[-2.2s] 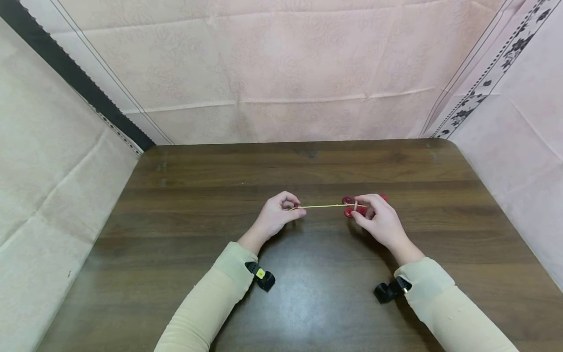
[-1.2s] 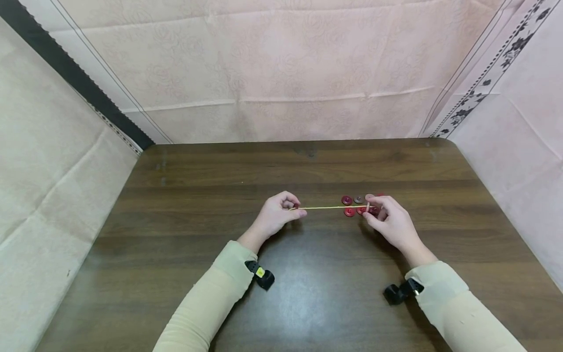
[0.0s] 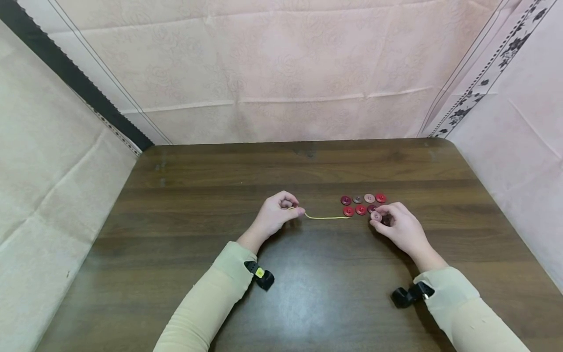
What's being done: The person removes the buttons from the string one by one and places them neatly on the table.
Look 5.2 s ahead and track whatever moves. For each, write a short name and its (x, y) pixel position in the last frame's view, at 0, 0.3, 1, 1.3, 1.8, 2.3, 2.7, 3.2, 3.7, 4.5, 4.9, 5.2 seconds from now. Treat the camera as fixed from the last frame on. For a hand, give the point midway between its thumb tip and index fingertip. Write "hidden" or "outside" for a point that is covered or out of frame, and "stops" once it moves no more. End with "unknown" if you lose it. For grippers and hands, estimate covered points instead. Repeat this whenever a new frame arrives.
yellow string: (321, 218) (321, 218) (321, 218) (321, 218) (321, 218) (321, 218) (319, 218) (316, 218) (312, 218) (300, 212) (302, 210) (305, 209)
dark maroon button: (295, 205) (295, 205) (295, 205) (295, 205) (295, 205) (296, 206) (297, 207) (298, 208) (299, 210) (303, 210) (307, 210) (310, 209)
right hand: (373, 219) (372, 222) (373, 222) (373, 221) (364, 215) (340, 211) (318, 211) (304, 214) (297, 215) (300, 214) (306, 211) (309, 210)

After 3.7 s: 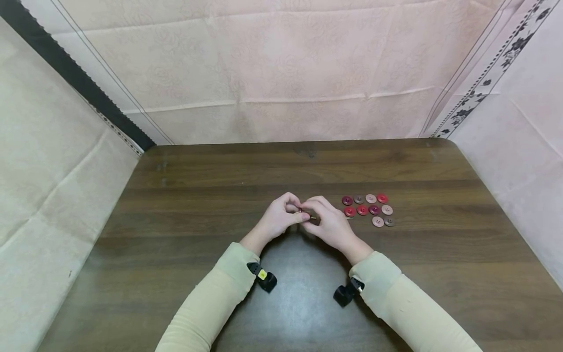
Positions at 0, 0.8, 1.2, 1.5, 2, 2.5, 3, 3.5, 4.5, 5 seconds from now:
yellow string: (313, 218) (301, 212) (303, 210) (306, 209) (310, 208) (314, 208) (318, 206) (323, 205) (328, 204) (329, 205)
dark maroon button: (300, 210) (304, 210) (308, 210) (312, 209) (317, 208) (324, 207) (331, 207) (340, 207) (355, 207) (360, 208)
left hand: (302, 212) (303, 212) (302, 212) (303, 214) (302, 212) (303, 212) (301, 209) (300, 208) (297, 205) (295, 203)
right hand: (298, 215) (302, 214) (307, 211) (310, 210) (315, 210) (322, 209) (330, 208) (338, 208) (353, 208) (359, 210)

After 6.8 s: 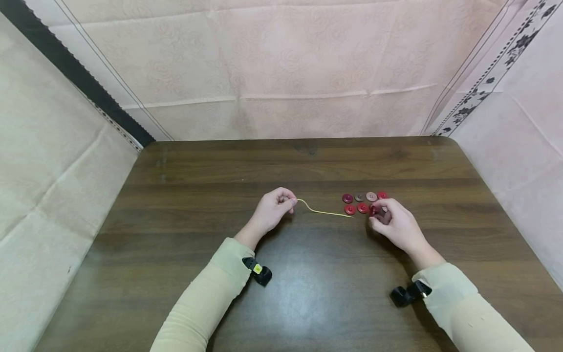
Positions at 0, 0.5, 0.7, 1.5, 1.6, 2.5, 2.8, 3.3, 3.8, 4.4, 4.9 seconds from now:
yellow string: (323, 212) (323, 213) (323, 213) (323, 213) (322, 213) (322, 213) (322, 213) (319, 212) (315, 211) (305, 208) (301, 207)
dark maroon button: (373, 211) (371, 215) (370, 216) (366, 219) stops
left hand: (294, 201) (293, 201) (293, 201) (293, 201) (293, 201) (293, 201) (292, 201) (289, 200) (285, 198) (273, 195) (269, 196)
right hand: (371, 214) (369, 217) (368, 218) (364, 222) (363, 222) (362, 222) (363, 220) (363, 219) (365, 217) (369, 215) (370, 214)

